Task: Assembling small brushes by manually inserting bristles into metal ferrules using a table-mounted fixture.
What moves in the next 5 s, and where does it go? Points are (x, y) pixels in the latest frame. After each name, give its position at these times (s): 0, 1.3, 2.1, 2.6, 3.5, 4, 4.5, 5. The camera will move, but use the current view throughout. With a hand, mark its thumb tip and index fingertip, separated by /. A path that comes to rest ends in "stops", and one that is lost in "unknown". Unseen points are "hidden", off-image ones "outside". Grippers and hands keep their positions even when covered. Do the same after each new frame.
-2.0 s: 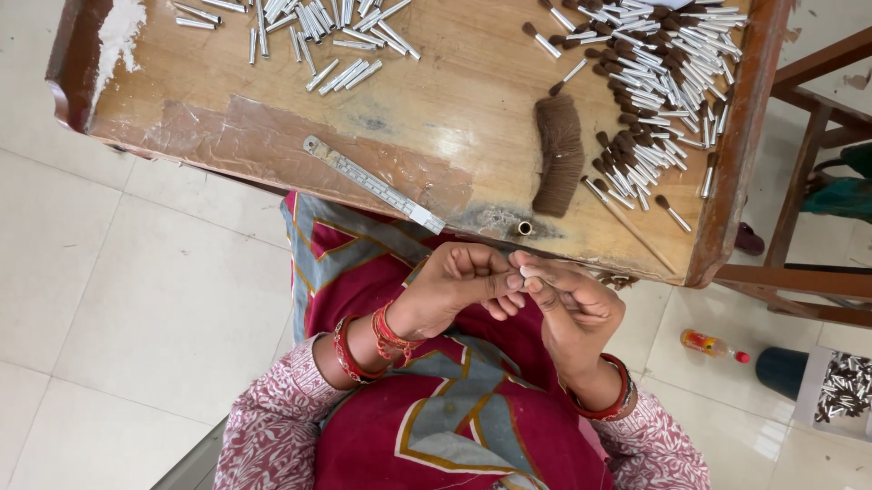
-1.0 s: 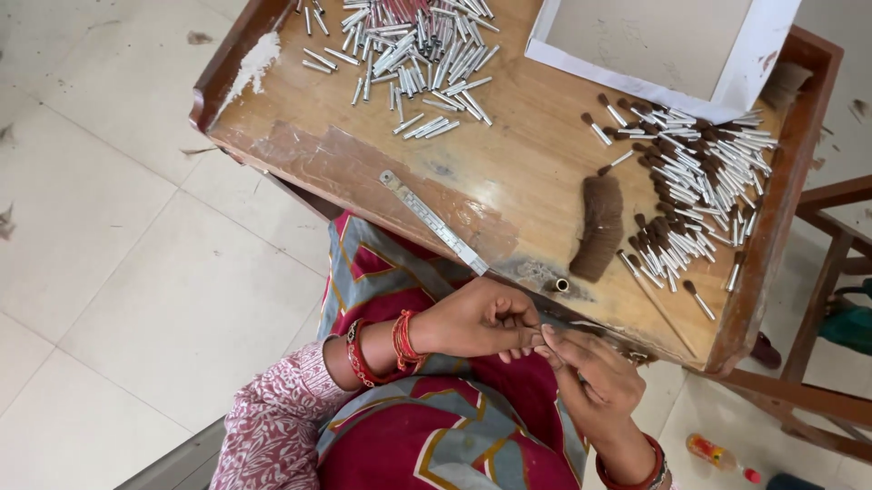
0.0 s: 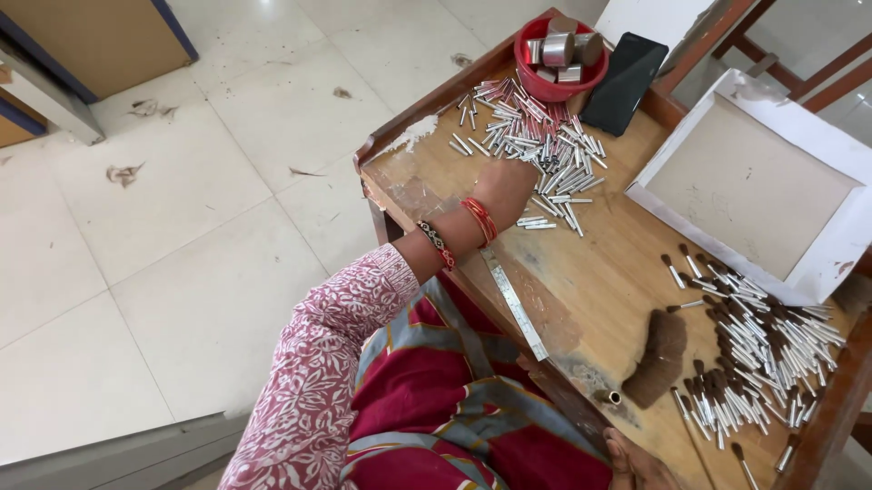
brown bristle tuft: hidden (613, 429) (616, 435) (601, 427) (610, 433) (615, 436) (618, 445) (634, 435)
left hand: (517, 186)/(522, 185) (594, 408)/(600, 403) (599, 410)/(601, 412) (586, 404)/(587, 399) (588, 413)/(592, 408) (586, 403)/(586, 395) (594, 413)/(596, 413) (593, 408)/(596, 401)
right hand: (617, 438)/(616, 432) (629, 444)/(635, 434) (621, 440)/(628, 433) (607, 440)/(610, 423) (601, 452)/(604, 422) (604, 446)/(641, 413) (621, 449)/(634, 429) (605, 454)/(655, 436)

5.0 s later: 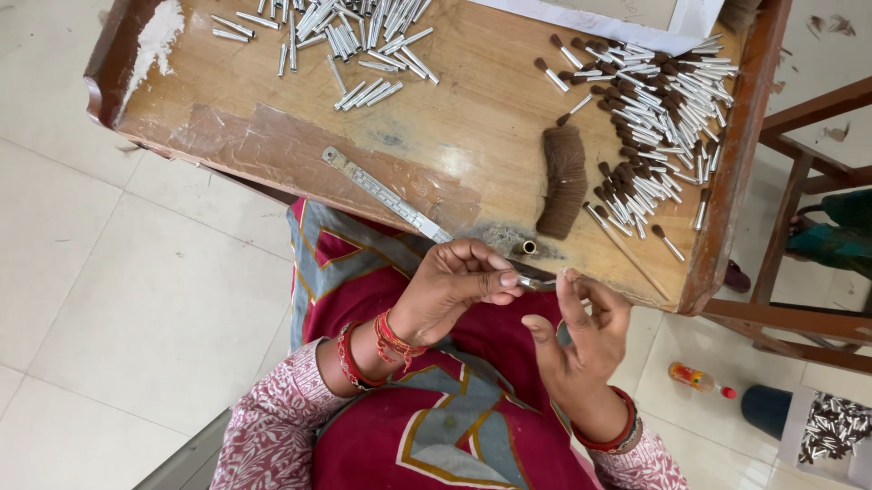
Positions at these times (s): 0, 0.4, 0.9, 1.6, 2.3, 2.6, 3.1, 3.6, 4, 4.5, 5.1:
long wooden-handled brush: (628, 252) (628, 252) (628, 252) (560, 297) (586, 292) (615, 252) (577, 283) stops
brown bristle tuft: (545, 284) (550, 283) (549, 290) (527, 255) (506, 220) hidden hidden hidden (538, 255) (466, 267) (451, 248)
silver metal ferrule: (525, 282) (526, 283) (518, 280) (499, 235) (504, 231) (520, 247) (519, 275) (524, 275) (528, 266) (477, 275) (461, 258)
left hand: (500, 276)/(502, 266) (503, 278)/(505, 271) (512, 287)/(521, 273) (496, 240)/(503, 229) (501, 247)/(505, 231) (514, 263)/(514, 246) (515, 290)/(516, 272) (510, 296)/(512, 278) (503, 297)/(502, 269) (409, 265)/(414, 240) (400, 256)/(421, 227)
right hand: (525, 316)/(562, 279) (526, 320)/(562, 273) (569, 290)/(586, 273) (561, 306)/(557, 285) (575, 290)/(576, 274) (609, 243)/(613, 233) (534, 275)/(535, 262) (537, 266)/(539, 257) (530, 273)/(534, 266) (485, 287)/(484, 268) (468, 271)/(464, 253)

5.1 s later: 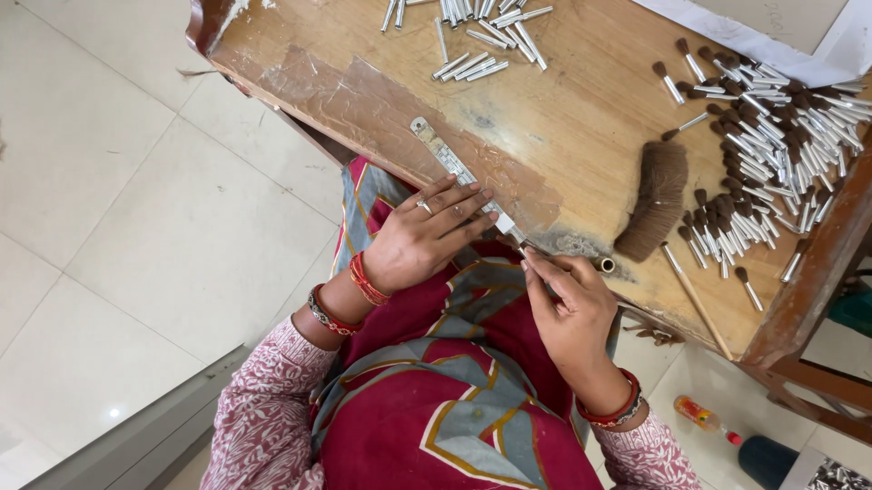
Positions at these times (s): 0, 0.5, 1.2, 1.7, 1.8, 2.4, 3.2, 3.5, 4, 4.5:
brown bristle tuft: (518, 240) (519, 258) (552, 285) (541, 279) (538, 277) (523, 269) (512, 245) (509, 247) hidden hidden
silver metal ferrule: (526, 252) (524, 276) (540, 296) (539, 303) (539, 303) (525, 284) (520, 258) (517, 257) (736, 250) hidden
left hand: (463, 237)/(495, 212) (516, 285)/(510, 261) (530, 309)/(535, 296) (533, 315)/(535, 303) (532, 317)/(533, 305) (513, 290)/(520, 279) (492, 225)/(494, 204) (489, 226)/(492, 205) (624, 230)/(628, 216) (640, 244)/(649, 238)
right hand: (529, 266)/(531, 247) (532, 293)/(539, 282) (559, 296)/(555, 278) (551, 299)/(550, 297) (549, 300)/(549, 298) (522, 305)/(538, 288) (523, 272)/(526, 258) (521, 275)/(524, 260) (725, 265)/(736, 249) (666, 290)/(650, 264)

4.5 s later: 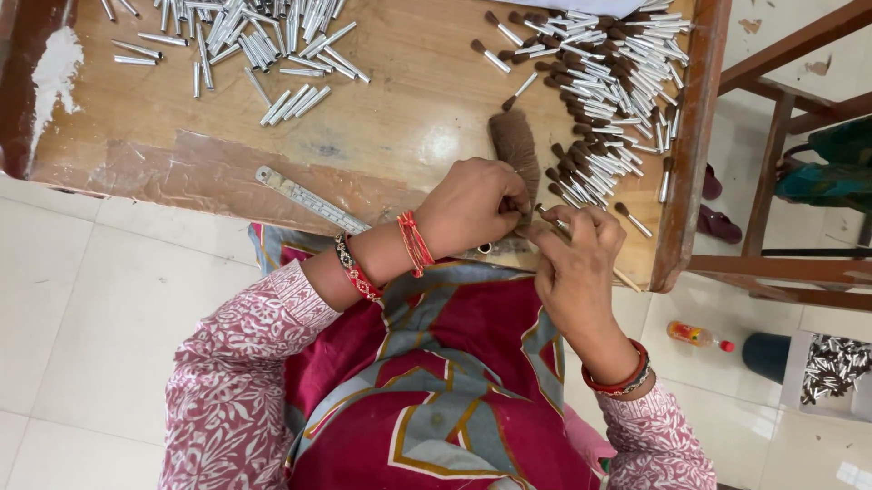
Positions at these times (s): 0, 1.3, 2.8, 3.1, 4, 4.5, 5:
brass bristle-shaping cup: (484, 246) (484, 246) (484, 246) (484, 246) (488, 254) (492, 261) (497, 273)
brown bristle tuft: hidden hidden (487, 296) (500, 306) (502, 264) (492, 260) hidden
left hand: (513, 218)/(520, 209) (504, 234)/(508, 208) (475, 302)/(476, 278) (479, 300)/(480, 296) (472, 267)/(475, 243) (475, 273)/(486, 253) (473, 289)/(475, 240)
right hand: (553, 252)/(528, 234) (512, 255)/(516, 245) (501, 301)/(498, 286) (492, 311)/(494, 292) (516, 270)/(513, 262) (499, 272)/(501, 258) (493, 294)/(500, 255)

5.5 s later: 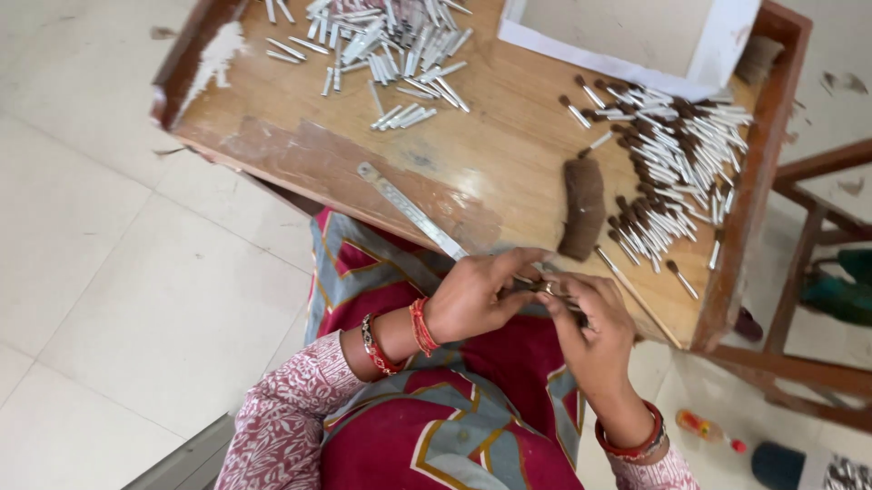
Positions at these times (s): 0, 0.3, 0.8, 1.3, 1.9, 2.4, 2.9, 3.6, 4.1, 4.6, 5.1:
brass bristle-shaping cup: (544, 287) (548, 275) (552, 279) (547, 275) stops
brown bristle tuft: hidden hidden hidden hidden hidden hidden hidden (553, 274) (544, 309) (551, 314) (540, 331)
left hand: (531, 294)/(543, 246) (442, 170)/(437, 152) (354, 89)/(362, 89) (400, 115)/(396, 109) (513, 283)/(510, 254) (536, 288)/(523, 267) (527, 282)/(528, 267) (537, 299)/(531, 268) (529, 305)/(543, 318) (525, 310)/(531, 316) (522, 322)/(525, 325)
right hand: (542, 299)/(552, 278) (540, 284)/(545, 266) (543, 283)/(551, 265) (553, 285)/(558, 270) (534, 285)/(539, 270) (546, 288)/(545, 262) (543, 285)/(554, 255) (567, 282)/(565, 274) (558, 315)/(557, 304) (581, 322)/(577, 308) (533, 339)/(537, 308)

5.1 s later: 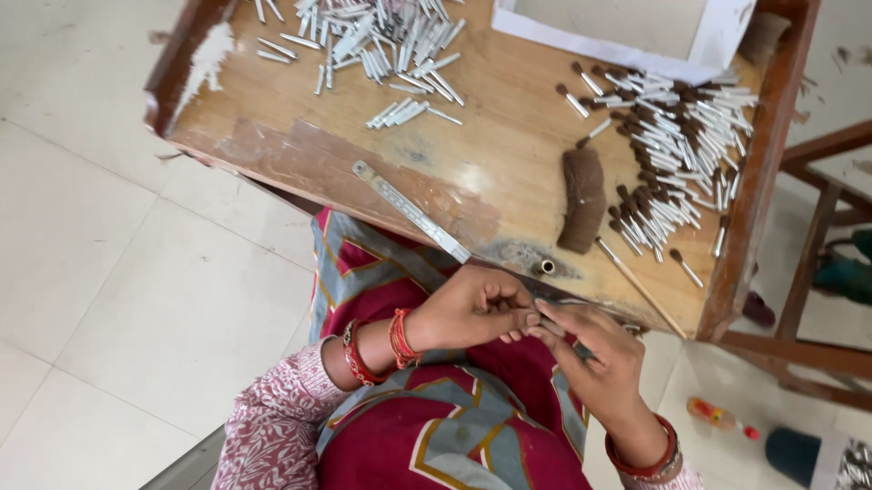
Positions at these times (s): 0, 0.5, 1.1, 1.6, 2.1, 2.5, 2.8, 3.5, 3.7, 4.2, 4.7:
brown bristle tuft: (549, 325) (533, 311) (545, 311) (555, 310) (554, 320) (553, 317) (556, 321) (564, 329) (561, 323) (558, 326) (568, 311)
left hand: (530, 317)/(533, 320) (514, 293)/(518, 295) (344, 53)/(341, 52) (526, 295)/(534, 293) (531, 301)/(534, 299) (531, 297)/(528, 295) (529, 298)/(524, 292) (528, 307)/(526, 299) (527, 305)/(524, 293) (531, 308)/(531, 303) (529, 301)/(528, 295)
right hand: (542, 334)/(545, 302) (547, 314)/(548, 301) (567, 311)/(569, 296) (568, 319)/(569, 309) (564, 323)/(568, 313) (556, 318)/(562, 307) (555, 320)/(559, 298) (545, 334)/(578, 281) (559, 337)/(572, 306) (562, 334)/(564, 313) (539, 340)/(572, 304)

